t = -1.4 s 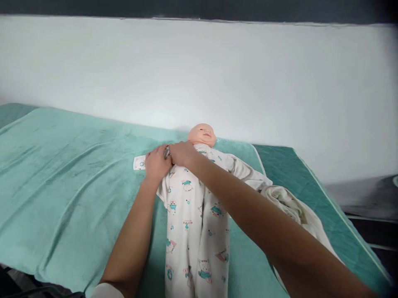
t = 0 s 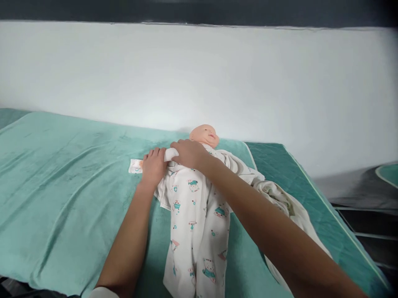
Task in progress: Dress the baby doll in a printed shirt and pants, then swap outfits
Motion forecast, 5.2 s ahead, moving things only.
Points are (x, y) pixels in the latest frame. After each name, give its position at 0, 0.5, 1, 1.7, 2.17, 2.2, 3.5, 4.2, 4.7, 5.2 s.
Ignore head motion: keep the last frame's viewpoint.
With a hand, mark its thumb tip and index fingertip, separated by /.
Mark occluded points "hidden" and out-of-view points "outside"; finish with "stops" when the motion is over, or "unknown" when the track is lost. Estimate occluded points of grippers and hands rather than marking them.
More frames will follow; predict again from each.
baby doll: (200, 170) (197, 165) (197, 165) (191, 163) (182, 158) (182, 158) (170, 156) (178, 159) (185, 163) (185, 163)
white pants with teal print: (198, 228) (198, 228) (198, 228) (198, 228) (198, 228) (198, 228) (198, 228) (198, 228) (190, 218) (190, 224)
white shirt with teal print: (162, 189) (160, 186) (228, 192) (225, 193) (223, 186) (223, 186) (218, 186) (223, 193) (237, 187) (237, 187)
left hand: (166, 160)/(166, 151) (160, 159)/(160, 154) (157, 160)/(157, 153) (228, 165)/(225, 165) (219, 159)/(219, 159) (220, 160)/(220, 159) (206, 153)/(213, 150) (214, 159)/(211, 154) (184, 159)/(180, 150) (193, 173)/(184, 167)
right hand: (175, 156)/(173, 151) (226, 162)/(223, 152) (232, 160)/(229, 156) (226, 165)/(226, 157) (236, 166)/(232, 156) (235, 166)/(232, 157) (244, 163)/(243, 156) (223, 160)/(219, 151) (204, 164)/(201, 157) (197, 171)/(199, 161)

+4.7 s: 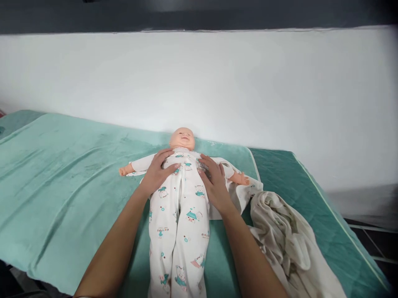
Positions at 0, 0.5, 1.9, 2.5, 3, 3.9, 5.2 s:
white pants with teal print: (179, 223) (178, 230) (173, 252) (174, 270) (175, 270) (176, 259) (175, 270)
left hand: (178, 164)/(176, 153) (186, 178)/(178, 171) (170, 177)/(165, 177) (163, 218)/(156, 212) (162, 216)/(155, 211) (164, 204)/(159, 199) (166, 229)/(161, 217)
right hand: (199, 170)/(197, 162) (190, 176)/(194, 166) (195, 217)/(203, 205) (194, 213)/(204, 213) (194, 214)/(214, 228) (189, 234)/(199, 205) (188, 267)/(196, 246)

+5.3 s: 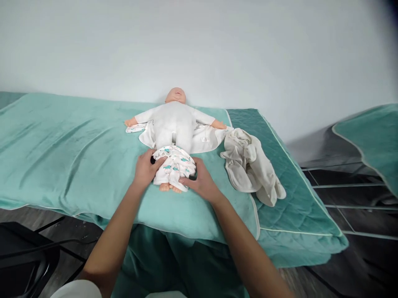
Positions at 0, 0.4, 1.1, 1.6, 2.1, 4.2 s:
white pants with teal print: (173, 167) (174, 168) (176, 171) (175, 193) (186, 226) (137, 168)
left hand: (165, 157)/(160, 156) (164, 172)/(159, 172) (170, 190)/(169, 164) (158, 214)/(162, 198) (141, 262)/(129, 235) (168, 127)/(169, 130)
right hand: (179, 178)/(186, 162) (180, 170)/(186, 161) (174, 190)/(183, 175) (182, 222)/(178, 201) (186, 273)/(237, 241) (175, 102)/(187, 99)

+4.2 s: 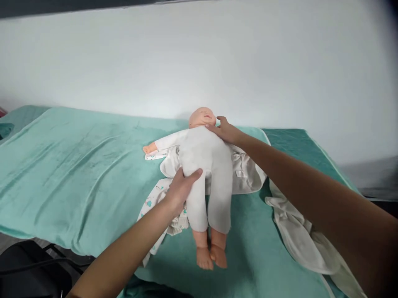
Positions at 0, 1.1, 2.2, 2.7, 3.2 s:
baby doll: (204, 156) (114, 141) stops
white pants with teal print: (160, 211) (160, 211) (198, 199) (164, 268) (109, 231)
white shirt with teal print: (243, 171) (243, 171) (222, 190) (185, 239) (116, 242)
left hand: (202, 167)/(199, 164) (101, 147)/(111, 152) (178, 199)/(189, 198) outside (74, 296)/(76, 270)
right hand: (205, 125)/(216, 119) (118, 119)/(136, 110) (202, 199)/(199, 200) outside/(180, 268) unknown

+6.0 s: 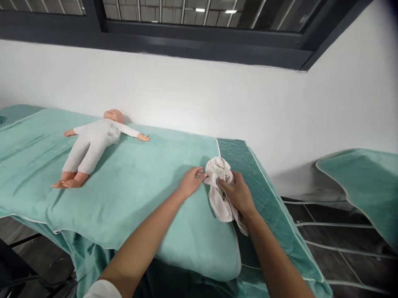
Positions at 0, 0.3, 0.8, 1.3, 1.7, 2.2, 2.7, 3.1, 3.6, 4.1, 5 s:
cream baby shirt: (224, 201) (199, 189) (193, 187) (193, 178) (195, 183) (199, 190) (196, 178) (198, 178) (195, 179) (190, 183) (191, 180)
cream printed baby pants: (219, 171) (201, 164) (192, 160) (223, 154) (222, 154) (195, 163) (245, 150) (230, 172) (242, 193) (254, 204) (254, 204)
left hand: (209, 175)/(206, 171) (189, 163)/(188, 161) (181, 161)/(179, 155) (179, 159)/(182, 157) (186, 162)/(182, 158) (190, 165)/(186, 160) (177, 159)/(174, 162) (177, 159)/(174, 162) (174, 153)/(177, 158) (192, 162)/(196, 161) (125, 148)/(131, 140)
right hand: (217, 178)/(225, 172) (205, 158)/(206, 151) (193, 164)/(193, 152) (220, 156)/(218, 149) (232, 154)/(222, 150) (186, 170)/(187, 157) (237, 154)/(248, 142) (227, 169)/(231, 160) (244, 187)/(239, 174) (207, 166)/(201, 147) (240, 162)/(226, 156)

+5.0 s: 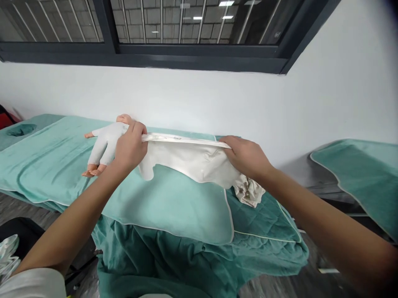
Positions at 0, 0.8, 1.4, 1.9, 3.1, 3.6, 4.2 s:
cream baby shirt: (190, 157) (176, 173) (175, 169) (178, 163) stops
cream printed baby pants: (249, 190) (249, 190) (249, 190) (249, 190) (249, 190) (249, 190) (255, 185)
left hand: (143, 138)/(147, 133) (169, 167)/(170, 162) (166, 155)/(162, 147) (171, 149)/(165, 144) (169, 166)/(165, 158) (166, 193)/(166, 180) (164, 198)/(165, 185)
right hand: (227, 147)/(218, 144) (179, 170)/(181, 162) (183, 160)/(191, 150) (183, 152)/(189, 146) (180, 172)/(186, 163) (186, 204)/(187, 190) (221, 162)/(225, 160)

